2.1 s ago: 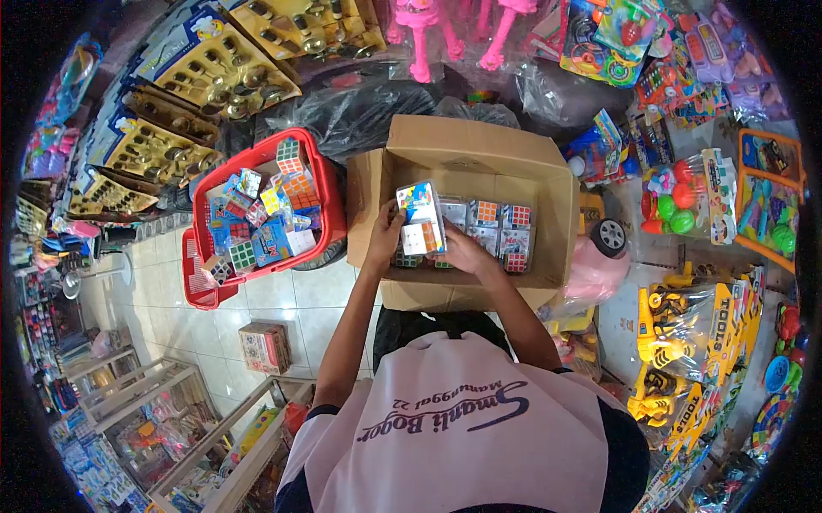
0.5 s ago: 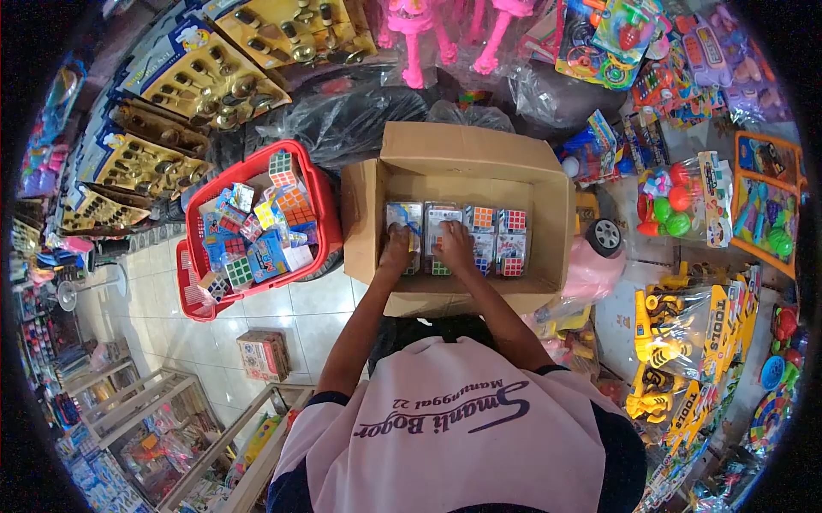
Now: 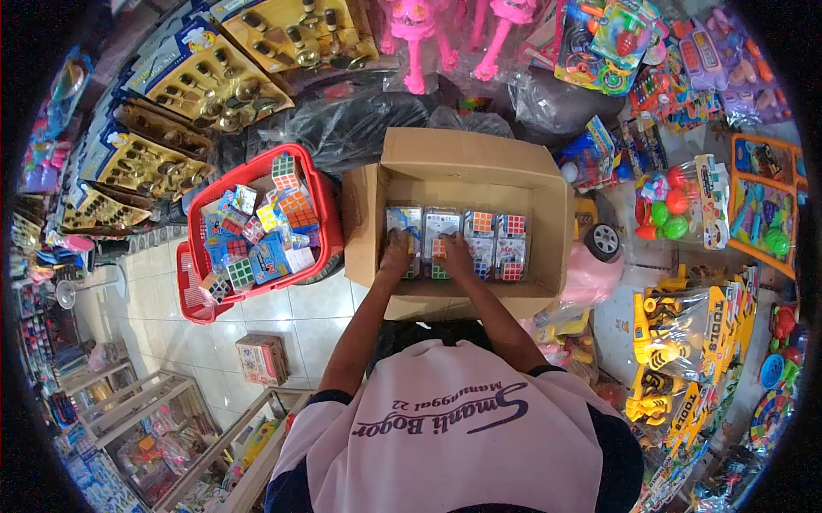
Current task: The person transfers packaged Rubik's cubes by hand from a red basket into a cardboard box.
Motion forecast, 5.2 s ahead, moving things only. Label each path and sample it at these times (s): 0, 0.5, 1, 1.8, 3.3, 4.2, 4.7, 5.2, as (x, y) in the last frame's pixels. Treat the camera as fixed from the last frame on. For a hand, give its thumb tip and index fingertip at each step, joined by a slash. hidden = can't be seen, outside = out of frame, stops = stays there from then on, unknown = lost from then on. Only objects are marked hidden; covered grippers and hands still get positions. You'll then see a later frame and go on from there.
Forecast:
packaged Rubik's cube, red face: hidden hidden hidden (298, 222) (298, 222) (284, 217) (231, 211) (229, 236)
left hand: (413, 257)/(404, 232) (417, 265)/(404, 242) (356, 322)/(360, 319) (316, 315)/(317, 315) (186, 249)/(188, 239) (226, 230)/(232, 215) (229, 231)/(231, 205) (206, 230)/(218, 223)
right hand: (435, 259)/(442, 235) (443, 262)/(449, 238) (446, 300)/(447, 301) (381, 350)/(387, 337) (225, 264)/(225, 257) (261, 221)/(261, 210) (231, 230)/(235, 216) (239, 247)/(244, 228)

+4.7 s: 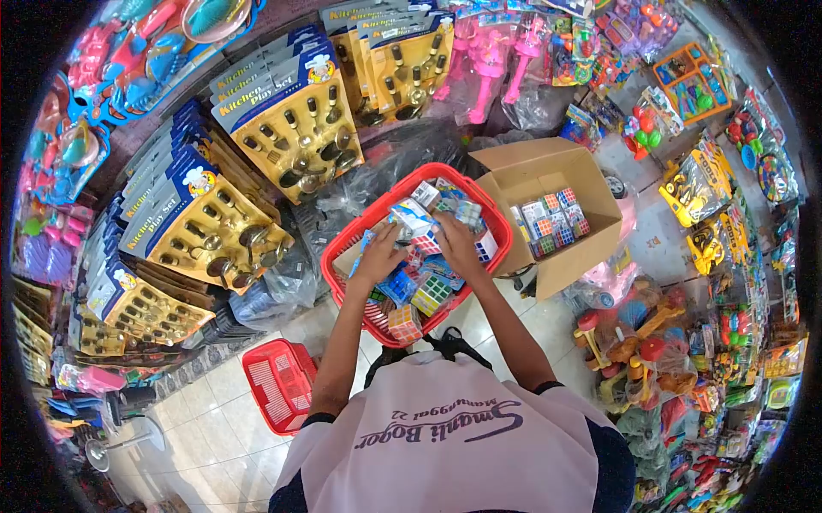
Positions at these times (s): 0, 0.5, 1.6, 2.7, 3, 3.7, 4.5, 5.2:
packaged Rubik's cube, red face: (416, 222) (417, 249) (406, 227) (434, 237) (458, 249) (552, 270) (554, 227) (537, 194)
packaged Rubik's cube, yellow and white faces: hidden hidden (450, 193) (488, 194) (518, 208) (614, 241) (607, 217) (595, 187)
left hand: (407, 250)/(401, 225) (407, 239)/(410, 233) (390, 216)/(397, 219) (423, 211)/(430, 206) (452, 223)/(459, 231) (551, 249)/(551, 251) (551, 207)/(552, 215) (527, 183)/(529, 185)
right hand: (437, 230)/(436, 217) (439, 251)/(433, 236) (440, 200)/(450, 177) (484, 204)/(485, 197) (499, 216)/(505, 209) (601, 224)/(582, 225) (594, 228)/(578, 225) (584, 202)/(580, 198)

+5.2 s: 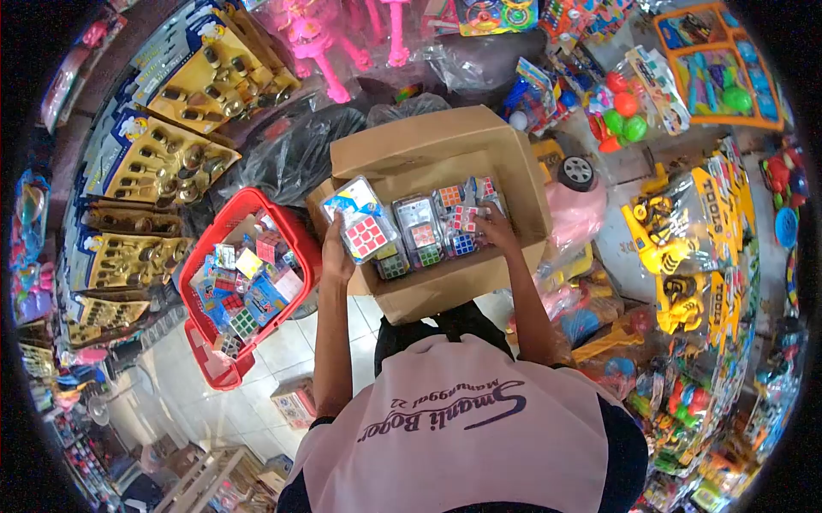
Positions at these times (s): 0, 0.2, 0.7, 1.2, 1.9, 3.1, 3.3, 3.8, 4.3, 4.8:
packaged Rubik's cube, red face: (360, 221) (373, 222) (387, 224) (422, 213) (491, 200) (489, 198) (492, 195) (487, 193) (498, 195) (487, 201)
left hand: (337, 212)/(354, 207) (350, 215)/(365, 211) (367, 217)/(382, 214) (410, 204)/(413, 201) (455, 209)/(449, 203) (463, 237)/(464, 209) (474, 210)/(462, 188) (475, 195)/(459, 173) (478, 203)/(470, 179) (460, 237)/(464, 207)
right hand: (472, 215)/(478, 205) (461, 218)/(473, 202) (450, 228)/(463, 208) (463, 213)/(462, 207) (503, 204)/(493, 202) (491, 213)/(501, 194) (515, 199)/(507, 197) (512, 197)/(517, 185) (494, 217)/(502, 193) (482, 221)/(489, 197)

